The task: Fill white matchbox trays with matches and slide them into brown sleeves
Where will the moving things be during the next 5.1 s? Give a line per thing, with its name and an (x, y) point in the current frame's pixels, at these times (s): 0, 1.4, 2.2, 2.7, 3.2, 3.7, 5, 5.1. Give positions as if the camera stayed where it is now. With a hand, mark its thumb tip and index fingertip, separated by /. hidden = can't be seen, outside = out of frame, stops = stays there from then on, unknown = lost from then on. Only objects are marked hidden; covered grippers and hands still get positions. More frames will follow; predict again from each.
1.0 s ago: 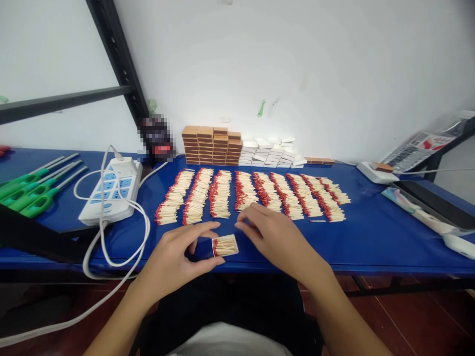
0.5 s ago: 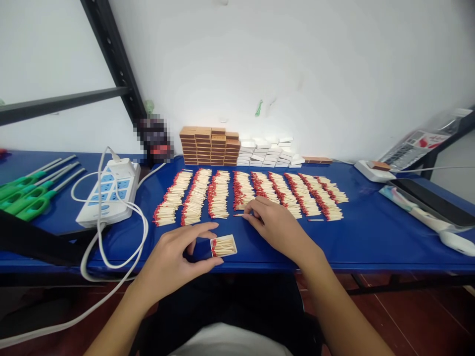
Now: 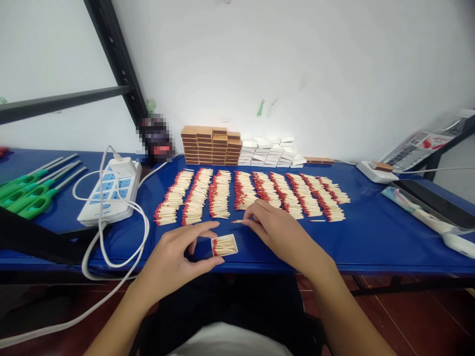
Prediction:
red-tipped match: hidden hidden hidden (243, 212) (242, 216) (237, 227) hidden hidden
right hand: (245, 220)/(247, 224) (243, 218)/(241, 220) (248, 211)/(247, 212) (248, 211)/(248, 215) (248, 214)/(249, 218) (243, 224)/(245, 229) (258, 214)/(258, 219) (258, 215)/(257, 220)

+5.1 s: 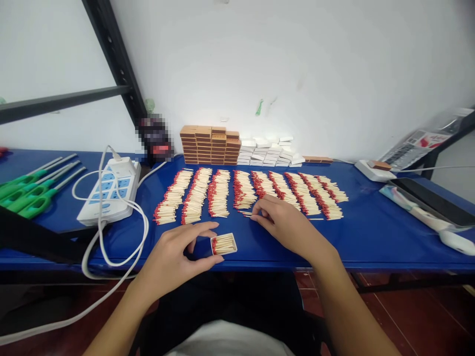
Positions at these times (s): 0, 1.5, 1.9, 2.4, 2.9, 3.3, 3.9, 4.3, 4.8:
red-tipped match: (249, 215) (224, 237) hidden hidden hidden hidden hidden hidden hidden
red-tipped match: hidden hidden hidden (241, 213) (243, 214) (226, 237) hidden hidden hidden
right hand: (257, 214)/(257, 219) (230, 239)/(230, 240) (237, 224)/(237, 226) (248, 212)/(247, 212) (250, 212)/(250, 218) (232, 237)/(234, 239) (251, 211)/(249, 214) (249, 210)/(243, 210) (249, 210)/(244, 212)

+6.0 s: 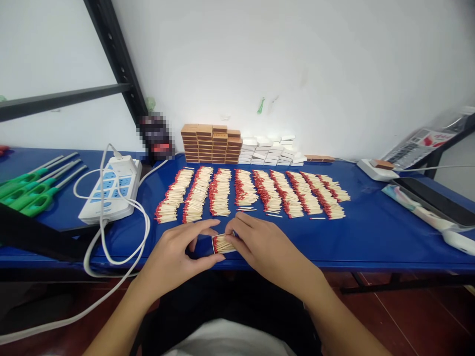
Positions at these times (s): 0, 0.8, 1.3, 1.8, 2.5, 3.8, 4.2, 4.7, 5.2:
right hand: (229, 234)/(229, 237) (247, 210)/(245, 211) (244, 213)/(245, 217) (247, 213)/(248, 218) (234, 245)/(231, 252) (250, 211)/(248, 214) (249, 212)/(249, 217) (245, 212)/(246, 216) (245, 213)/(246, 217)

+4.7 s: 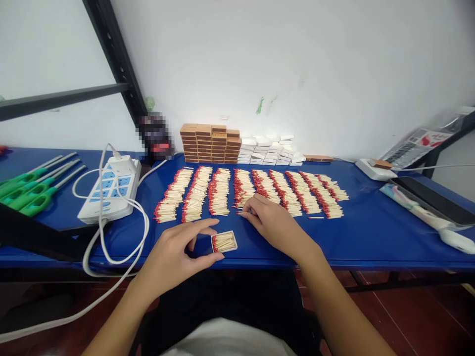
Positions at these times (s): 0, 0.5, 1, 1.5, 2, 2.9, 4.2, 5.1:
red-tipped match: (242, 214) (241, 216) (241, 215) (242, 216) (220, 237) hidden hidden hidden
red-tipped match: hidden hidden hidden hidden hidden (241, 211) (231, 232) (224, 237)
right hand: (244, 212)/(246, 215) (244, 213)/(245, 216) (245, 213)/(245, 215) (244, 212)/(246, 215) (228, 241)/(226, 241) (249, 210)/(249, 214) (240, 226)/(244, 231) (233, 238)/(236, 240)

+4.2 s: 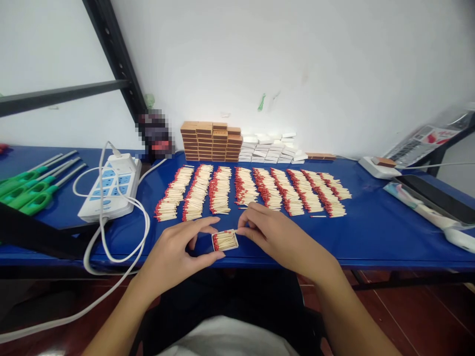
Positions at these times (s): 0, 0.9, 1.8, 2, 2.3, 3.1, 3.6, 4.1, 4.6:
left hand: (217, 251)/(219, 219) (217, 251)/(219, 219) (217, 251)/(219, 219) (217, 250)/(218, 219) (217, 251)/(218, 220) (217, 252)/(219, 220) (217, 252)/(219, 221) (217, 252)/(219, 220) (217, 247)/(217, 230)
right hand: (241, 225)/(245, 230) (234, 237)/(237, 239) (229, 234)/(230, 240) (229, 236)/(232, 243) (229, 239)/(233, 243) (226, 236)/(225, 236) (224, 238)/(224, 238) (241, 221)/(244, 222) (322, 151)/(328, 158)

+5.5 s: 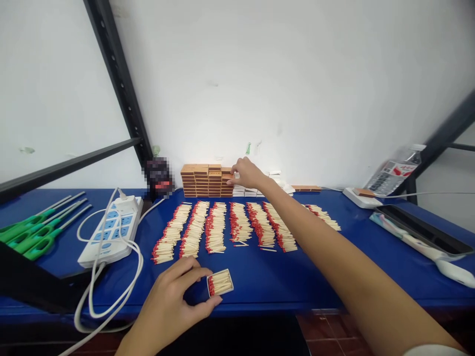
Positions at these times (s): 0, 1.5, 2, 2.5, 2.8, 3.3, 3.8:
white matchbox tray with matches: (220, 283) (219, 277) (220, 283) (217, 288) (217, 289) (217, 297) outside
brown matchbox sleeve: (228, 170) (245, 278) (243, 279) (242, 283) (240, 285) (235, 294) (229, 354)
left hand: (214, 291)/(213, 277) (215, 287)/(214, 269) (216, 299)/(215, 275) (214, 306)/(217, 279) (216, 310)/(217, 278) (223, 327)/(221, 280) outside/(231, 292)
right hand: (228, 184)/(233, 177) (247, 292)/(246, 272) (244, 298)/(242, 270) (244, 305)/(238, 273) (242, 307)/(236, 275) (234, 326)/(226, 282) outside/(214, 336)

